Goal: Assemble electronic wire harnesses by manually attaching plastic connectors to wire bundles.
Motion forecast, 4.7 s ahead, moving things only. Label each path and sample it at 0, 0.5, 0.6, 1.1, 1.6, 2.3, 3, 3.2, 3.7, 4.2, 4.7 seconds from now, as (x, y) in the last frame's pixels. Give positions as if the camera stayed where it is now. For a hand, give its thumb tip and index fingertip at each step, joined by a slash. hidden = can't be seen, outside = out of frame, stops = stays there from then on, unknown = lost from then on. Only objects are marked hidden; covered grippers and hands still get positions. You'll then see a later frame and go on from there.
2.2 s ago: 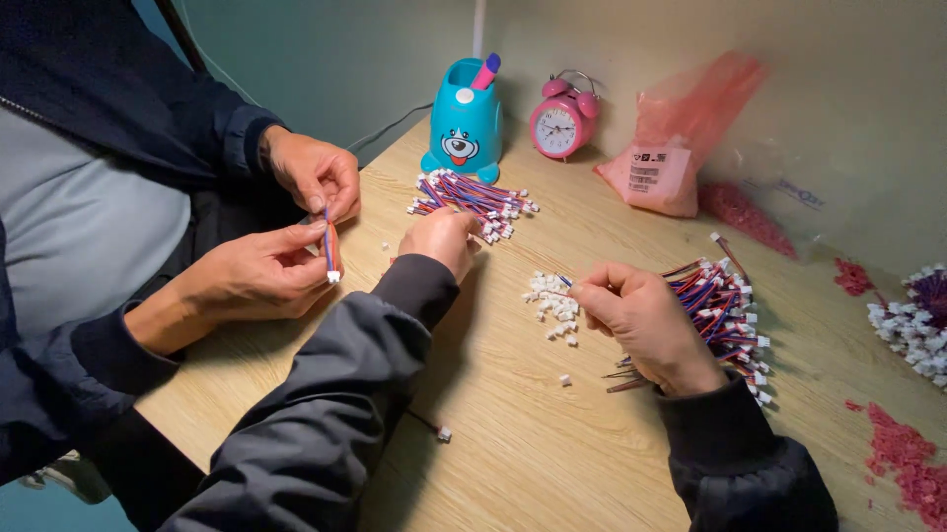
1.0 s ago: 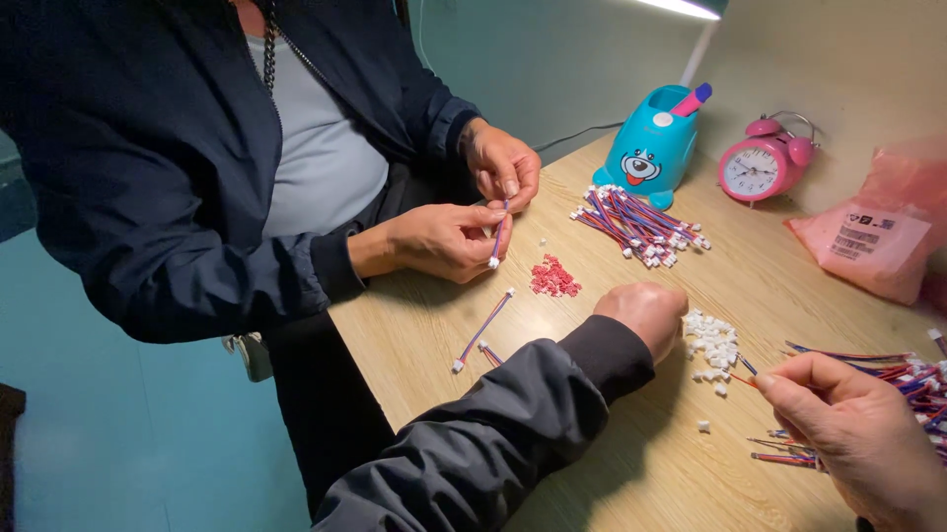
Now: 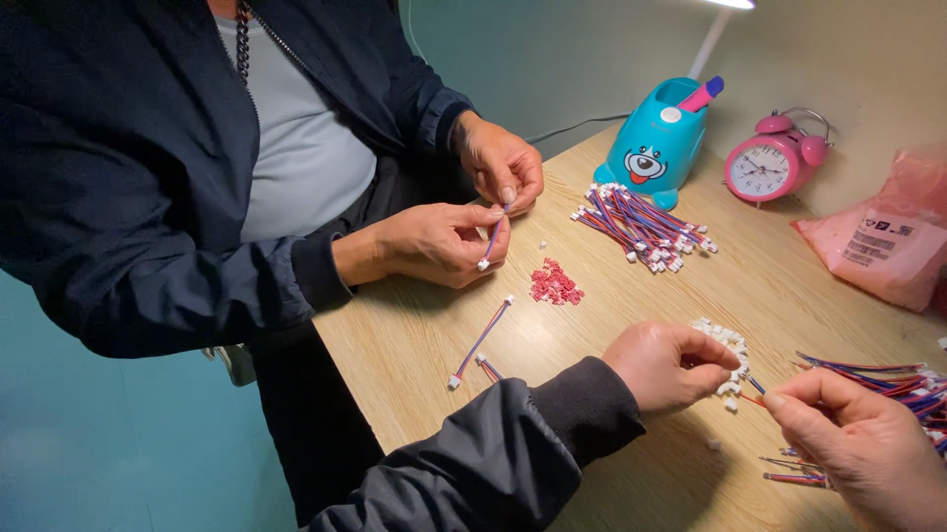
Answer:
red and blue wire harness with white plug: (758, 393) (760, 395) (760, 395) (760, 395) (754, 403) (734, 392) (726, 396) (728, 397) (741, 394) stops
small white plastic connector: (737, 369) (748, 377) (748, 377) (750, 381) (742, 389) (712, 368) (703, 373) (703, 373) (716, 370) (711, 373) (720, 377)
left hand: (724, 371)/(734, 367) (738, 382)/(751, 375) (738, 381)/(752, 376) (749, 375)/(749, 377) (738, 381)/(738, 391) (708, 364)/(709, 361) (697, 367)/(708, 362) (700, 366)/(712, 363) (713, 368)/(719, 364) (710, 369)/(715, 373) (720, 374)/(722, 378)
right hand: (773, 399)/(775, 415) (775, 402)/(776, 420) (775, 402)/(778, 420) (773, 405)/(778, 421) (762, 403)/(770, 424) (750, 403)/(747, 402) (744, 412)/(744, 416) (752, 411)/(748, 414) (752, 414)/(751, 419) (753, 410)/(758, 418) (760, 401)/(764, 410)

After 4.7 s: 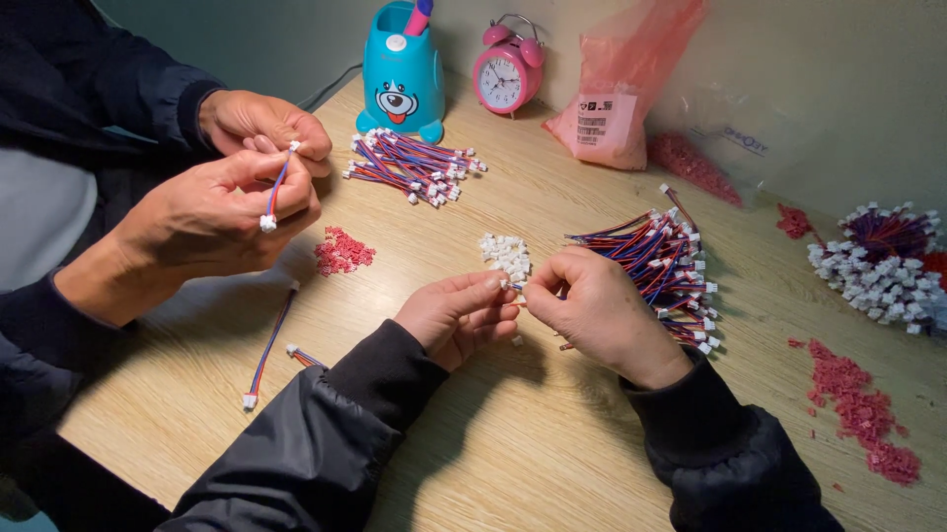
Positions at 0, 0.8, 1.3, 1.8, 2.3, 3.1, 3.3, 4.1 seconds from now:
red and blue wire harness with white plug: (519, 293) (500, 278) (413, 214) (378, 205) (388, 199) stops
small white plastic connector: (505, 282) (498, 269) (422, 215) (405, 206) stops
left hand: (501, 280)/(509, 282) (494, 269)/(497, 268) (419, 213)/(425, 216) (398, 203)/(406, 207) (402, 205)/(410, 204) stops
right hand: (530, 291)/(536, 298) (510, 277)/(513, 284) (430, 215)/(445, 221) (399, 214)/(398, 213) (412, 205)/(426, 201) (411, 207)/(428, 203) stops

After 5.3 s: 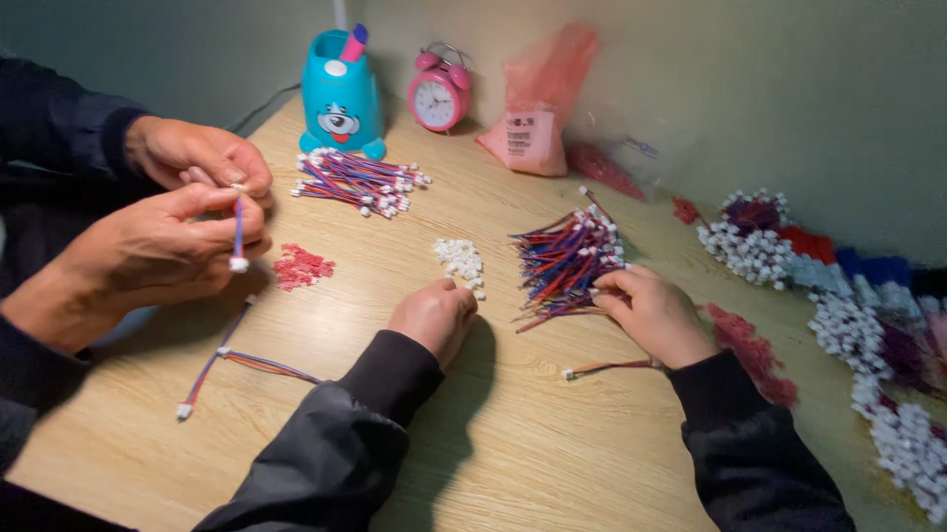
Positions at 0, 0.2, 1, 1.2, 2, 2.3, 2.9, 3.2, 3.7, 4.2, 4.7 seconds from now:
red and blue wire harness with white plug: hidden hidden hidden (507, 269) (462, 234) (444, 234) (362, 198) (355, 208) (346, 211) (333, 172) (334, 176)
left hand: (471, 320)/(465, 316) (463, 311)/(462, 305) (507, 270)/(500, 246) (506, 284)/(510, 287) (425, 248)/(430, 259) (404, 249)/(404, 251) (352, 205)/(353, 201) (343, 208)/(347, 209) (337, 207)/(344, 214) (324, 167)/(327, 170) (327, 199)/(321, 151)

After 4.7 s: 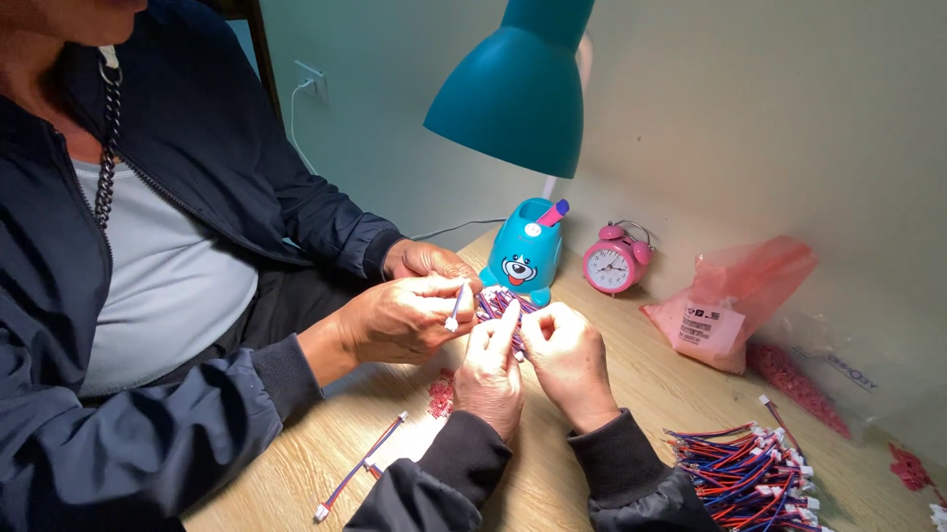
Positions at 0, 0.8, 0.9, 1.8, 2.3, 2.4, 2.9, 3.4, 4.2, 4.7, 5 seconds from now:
red and blue wire harness with white plug: (519, 328) (523, 332) (523, 334) (526, 341) (532, 345) (534, 345) (533, 345) (531, 346) (541, 349) stops
left hand: (506, 346)/(517, 306) (512, 349)/(511, 310) (510, 348)/(499, 310) (524, 338)/(525, 341) (531, 336)/(531, 341) (534, 335)/(532, 341) (533, 331)/(531, 338) (532, 332)/(530, 338) (540, 346)/(536, 348) (542, 344)/(543, 354) (535, 344)/(534, 344)
right hand: (529, 322)/(533, 337) (531, 324)/(535, 340) (532, 326)/(535, 340) (522, 347)/(528, 361) (536, 352)/(533, 364) (537, 352)/(533, 366) (532, 353)/(524, 366) (527, 352)/(520, 365) (541, 351)/(542, 369) (542, 353)/(541, 371) (548, 352)/(546, 365)

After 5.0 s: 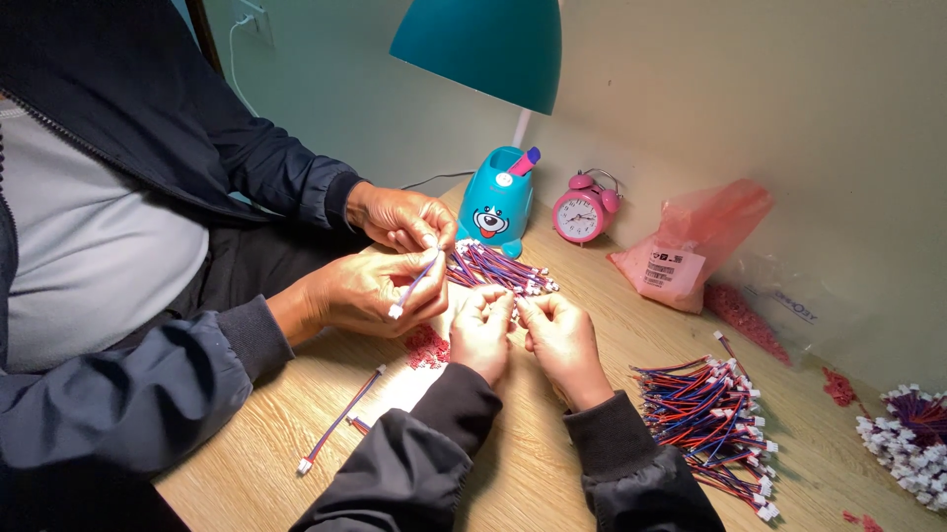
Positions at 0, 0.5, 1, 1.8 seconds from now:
right hand: (524, 300)/(521, 314) (518, 303)/(517, 307) (522, 301)/(526, 308) (519, 307)/(538, 332)

